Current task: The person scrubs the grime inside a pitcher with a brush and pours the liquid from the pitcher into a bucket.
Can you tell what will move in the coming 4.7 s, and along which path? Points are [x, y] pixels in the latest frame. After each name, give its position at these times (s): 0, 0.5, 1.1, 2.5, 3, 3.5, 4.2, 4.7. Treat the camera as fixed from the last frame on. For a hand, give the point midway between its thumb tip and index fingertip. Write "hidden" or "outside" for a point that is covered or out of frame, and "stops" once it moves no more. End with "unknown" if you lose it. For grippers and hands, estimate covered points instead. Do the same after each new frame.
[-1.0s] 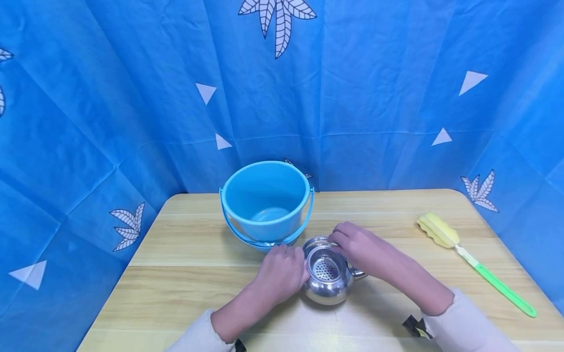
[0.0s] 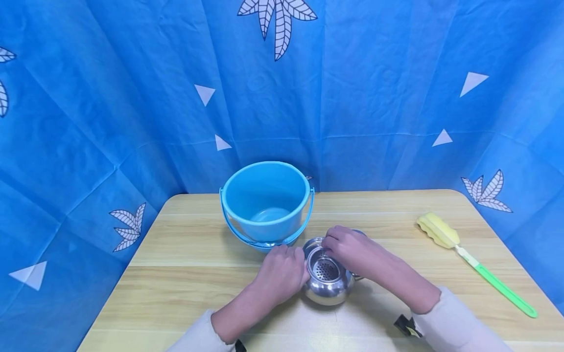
round metal tea strainer: [325, 267] [325, 267] [324, 265] [325, 260] [324, 257] [323, 254] [324, 246] [331, 237]
right hand: [322, 251] [323, 248] [323, 249] [325, 245] [326, 243] [326, 240] [328, 233] [337, 224]

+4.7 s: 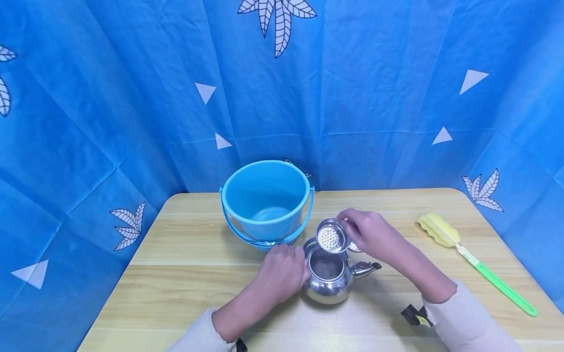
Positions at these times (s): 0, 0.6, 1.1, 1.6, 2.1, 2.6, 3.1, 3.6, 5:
round metal tea strainer: [331, 237] [342, 231] [352, 228] [359, 224] [367, 221] [372, 220] [376, 221] stops
right hand: [337, 224] [350, 220] [361, 217] [370, 214] [378, 214] [384, 215] [388, 217] stops

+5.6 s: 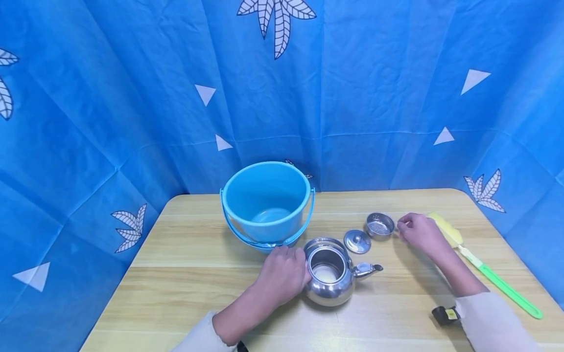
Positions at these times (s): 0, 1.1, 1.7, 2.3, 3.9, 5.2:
yellow sponge brush with green handle: [475, 261] [475, 261] [475, 261] [475, 259] [478, 256] [459, 233]
right hand: [397, 225] [426, 234] [453, 238] [473, 250] [475, 255] [453, 231]

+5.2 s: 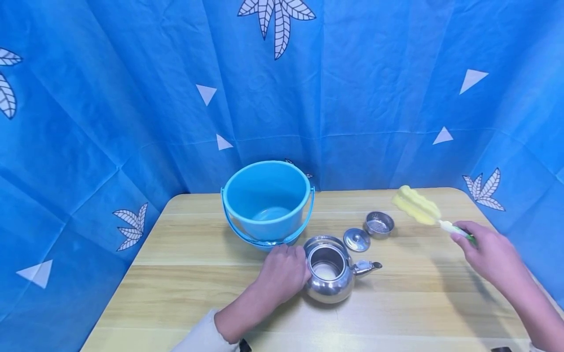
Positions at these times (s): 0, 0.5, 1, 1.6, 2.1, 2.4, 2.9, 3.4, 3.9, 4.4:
yellow sponge brush with green handle: [457, 231] [444, 230] [429, 231] [411, 237] [398, 242] [392, 244] [386, 246] [378, 247] [360, 248] [349, 248]
right hand: [451, 230] [439, 231] [426, 232] [409, 238] [394, 243] [384, 244] [378, 246] [373, 245] [353, 252] [341, 254]

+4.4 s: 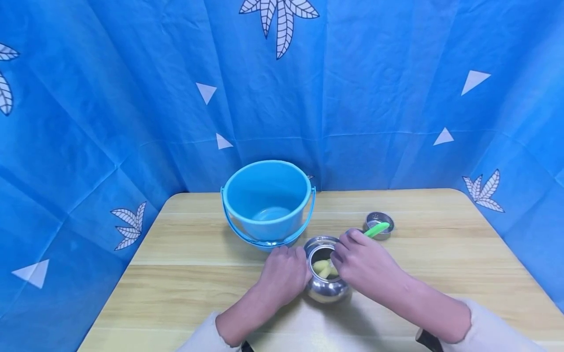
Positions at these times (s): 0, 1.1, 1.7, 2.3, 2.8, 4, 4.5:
yellow sponge brush with green handle: [351, 249] [346, 245] [337, 258] [328, 262] [321, 247] [335, 234] [341, 234]
right hand: [343, 255] [337, 247] [341, 265] [330, 265] [324, 254] stops

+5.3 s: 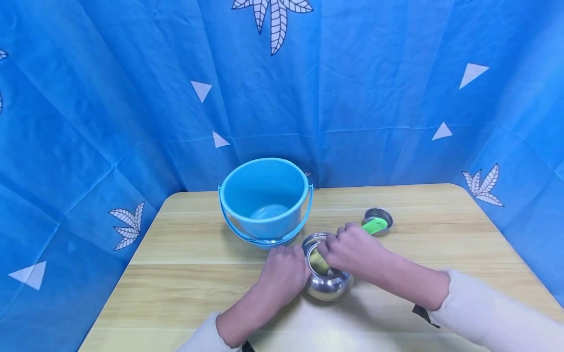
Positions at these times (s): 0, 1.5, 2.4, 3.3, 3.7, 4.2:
yellow sponge brush with green handle: [346, 243] [323, 241] [344, 238] [349, 245] [349, 248] [357, 246]
right hand: [333, 248] [309, 246] [336, 256] [338, 250] [338, 251] [342, 248]

